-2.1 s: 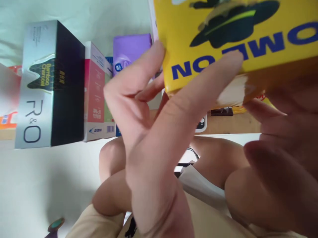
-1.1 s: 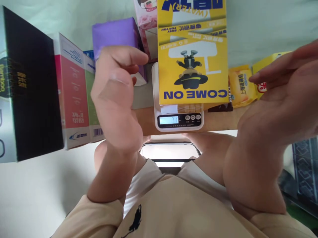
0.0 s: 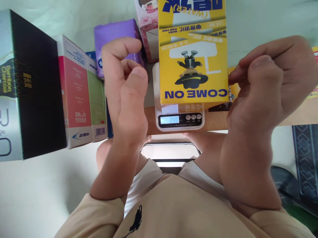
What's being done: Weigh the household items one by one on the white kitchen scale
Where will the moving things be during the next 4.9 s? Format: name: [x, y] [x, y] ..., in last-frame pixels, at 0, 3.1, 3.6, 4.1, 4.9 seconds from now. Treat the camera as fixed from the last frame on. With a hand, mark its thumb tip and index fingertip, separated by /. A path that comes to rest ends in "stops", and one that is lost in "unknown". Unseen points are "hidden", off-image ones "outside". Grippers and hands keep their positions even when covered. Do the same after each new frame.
yellow COME ON water box: [193, 53] hidden outside outside hidden
left hand: [138, 70]/[138, 46] [287, 94]/[311, 45] [263, 100]/[274, 50] outside [300, 78]/outside

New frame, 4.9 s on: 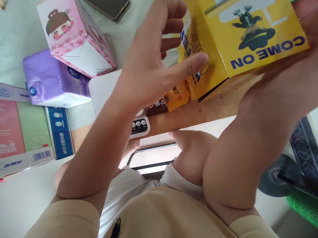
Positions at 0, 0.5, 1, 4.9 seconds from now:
left hand: [190, 82]/[188, 20] [17, 108]/[18, 91] unknown

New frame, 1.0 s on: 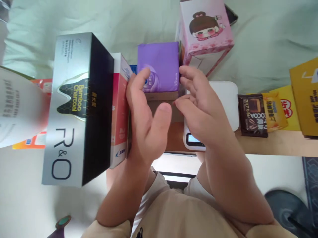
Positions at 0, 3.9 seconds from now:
right hand: [176, 102]/[173, 72] [297, 100]/[286, 93]

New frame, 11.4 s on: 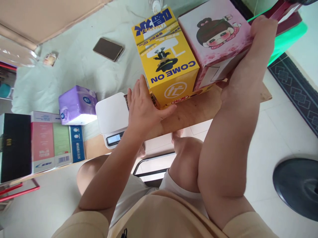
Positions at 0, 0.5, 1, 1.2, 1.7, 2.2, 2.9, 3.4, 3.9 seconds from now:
pink cartoon girl box: hidden [246, 43] [176, 140] [164, 130] [163, 120] [157, 124] stops
purple tissue pack: [78, 106] [78, 106] [78, 106] [78, 106] [78, 106] [78, 106] [78, 106] [81, 106] [54, 94]
left hand: [176, 107]/[154, 78] [161, 127]/[132, 81] [123, 189]/[110, 142] [120, 195]/[118, 159] [96, 191]/[99, 152] [87, 188]/[85, 144] [45, 142]/[39, 122] [52, 134]/[49, 118] unknown

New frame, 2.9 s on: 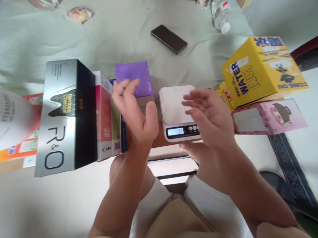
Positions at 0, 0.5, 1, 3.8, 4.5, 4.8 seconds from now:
purple tissue pack: [135, 81] [137, 83] [144, 57] [264, 127] outside outside
left hand: [154, 107]/[144, 82] [145, 101]/[129, 81] unknown
right hand: [188, 108]/[189, 96] [148, 103]/[146, 84] [167, 104]/[160, 79] [280, 144]/[311, 102] [307, 139]/outside [307, 122]/outside

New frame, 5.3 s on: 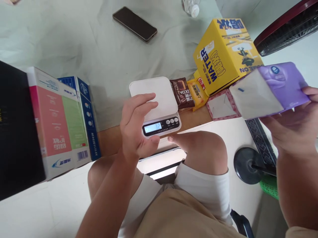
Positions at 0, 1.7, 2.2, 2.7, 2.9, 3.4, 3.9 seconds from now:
purple tissue pack: [269, 91] [243, 98] stops
silver and black R&O toothpaste box: [19, 129] [19, 129] hidden [142, 106] [150, 97] [148, 99] [148, 99]
right hand: [257, 110]/[300, 92] [41, 201]/[19, 176] unknown

